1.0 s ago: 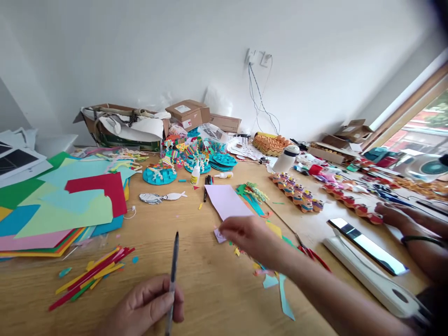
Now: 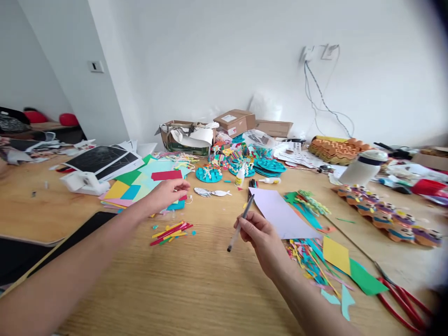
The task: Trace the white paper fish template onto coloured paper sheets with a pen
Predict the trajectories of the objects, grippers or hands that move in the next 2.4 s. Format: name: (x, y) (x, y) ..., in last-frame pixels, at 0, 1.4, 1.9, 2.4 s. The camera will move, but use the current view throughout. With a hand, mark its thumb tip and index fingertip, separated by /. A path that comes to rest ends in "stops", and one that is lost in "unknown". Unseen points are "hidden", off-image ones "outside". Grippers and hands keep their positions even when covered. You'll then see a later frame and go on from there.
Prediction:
black pen: (241, 223) (234, 240) (254, 226) (356, 257)
right hand: (239, 218)/(240, 224) (229, 233)/(232, 239) (253, 222)/(251, 221) (353, 250)/(345, 246)

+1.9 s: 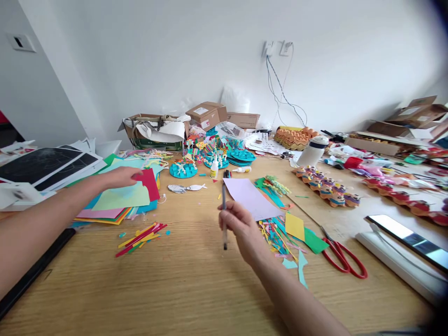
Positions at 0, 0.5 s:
black pen: (224, 216) (303, 228)
left hand: (145, 185)/(146, 181) (245, 231)/(244, 215)
right hand: (223, 212)/(221, 211) (301, 223)/(295, 221)

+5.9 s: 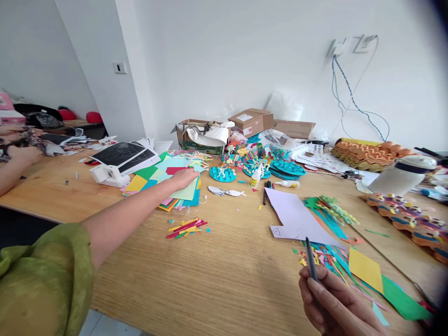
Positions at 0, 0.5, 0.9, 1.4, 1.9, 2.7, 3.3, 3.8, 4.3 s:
black pen: hidden (316, 282) (301, 270) (295, 262) (286, 277) (295, 288) (295, 285) (349, 305) (309, 307)
red paper sheet: (175, 170) (184, 144) (230, 235) (270, 268) (253, 251) (249, 242) stops
long white paper fish template: (216, 190) (216, 190) (216, 190) (216, 190) (216, 190) (216, 190) (218, 189) (271, 250) (279, 290)
left hand: (197, 181)/(196, 177) (172, 131)/(180, 123) (289, 280)/(306, 288) (239, 259)/(250, 255) (224, 266)/(238, 258) (219, 192)/(218, 189) (217, 188)/(215, 185) (259, 240)/(276, 249) (269, 283)/(280, 286)

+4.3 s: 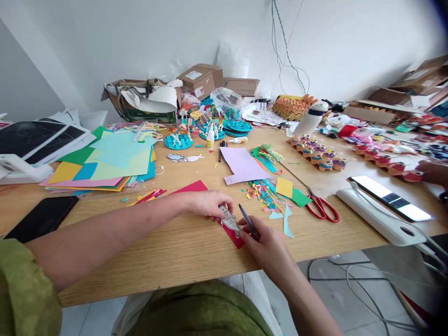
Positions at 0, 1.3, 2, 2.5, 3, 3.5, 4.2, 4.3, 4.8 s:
black pen: (249, 222) (244, 226) (240, 227) (242, 226) (242, 227) (235, 213) (236, 214) (237, 212) (256, 209)
red paper sheet: (196, 189) (196, 189) (196, 189) (198, 197) (204, 201) (212, 209) (214, 209) (214, 209) (192, 218)
long white paper fish template: (230, 220) (227, 225) (228, 226) (231, 223) (230, 224) (232, 221) (233, 222) (233, 222) (247, 217)
left hand: (223, 218)/(231, 218) (213, 218)/(221, 221) (208, 218)/(225, 223) (189, 201)/(200, 190) (204, 211)/(218, 204) (214, 218)/(221, 207) (213, 218)/(221, 205) (214, 217)/(222, 204) (211, 210)/(209, 203)
right hand: (240, 230)/(236, 227) (243, 236)/(237, 236) (240, 234)/(240, 240) (241, 234)/(242, 239) (243, 236)/(243, 240) (234, 227)/(236, 225) (235, 228)/(238, 226) (236, 228)/(239, 225) (246, 216)/(248, 211)

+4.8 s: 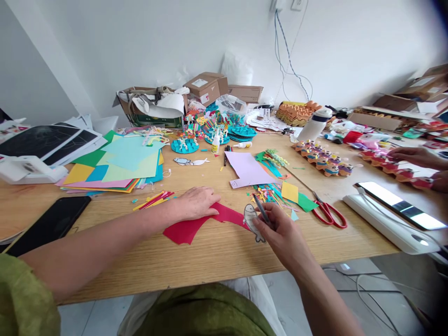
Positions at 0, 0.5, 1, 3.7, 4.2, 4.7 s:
black pen: (263, 212) (265, 215) (248, 219) hidden hidden hidden
red paper sheet: (199, 220) (189, 231) (191, 230) (185, 215) stops
long white paper fish template: (253, 221) (254, 226) (239, 232) (192, 180) stops
round white paper fish template: (182, 161) (182, 161) (182, 161) (181, 160) (182, 160) (199, 163)
left hand: (218, 213)/(216, 205) (182, 242)/(199, 222) (190, 240)/(195, 217) (179, 162)/(183, 160) (180, 160)/(182, 156) (199, 163)/(202, 163)
right hand: (254, 219)/(254, 214) (253, 222)/(251, 223) (235, 228)/(233, 228) unknown

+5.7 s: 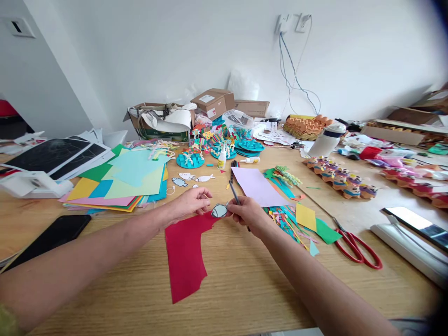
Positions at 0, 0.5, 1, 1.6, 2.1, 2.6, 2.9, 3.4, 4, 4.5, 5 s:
black pen: (237, 200) (238, 211) (253, 223) (253, 224) (242, 223) (220, 238) (208, 245) (221, 255) (218, 274) (210, 271) (213, 267)
long white paper fish template: (186, 176) (186, 176) (186, 176) (199, 191) (210, 229) (190, 276) (182, 288) (187, 286) (196, 293) stops
round white paper fish template: (220, 211) (194, 185) (186, 177) stops
left hand: (214, 206)/(215, 201) (192, 182)/(196, 181) (193, 174)/(193, 171) (194, 191)/(197, 188) (202, 218)/(203, 218) (184, 256)/(186, 256) (169, 273)/(181, 269) (177, 287)/(188, 260) (200, 293)/(201, 261) (184, 273)/(196, 273) (182, 280)/(197, 274)
right hand: (227, 209)/(229, 210) (224, 211)/(226, 217) (236, 223)/(240, 231) (238, 224)/(241, 231) (228, 233)/(227, 228) (211, 257)/(211, 255) (206, 262)/(207, 266) (208, 274)/(206, 270) (213, 287)/(213, 287) (212, 285)/(212, 284) (215, 281)/(216, 281)

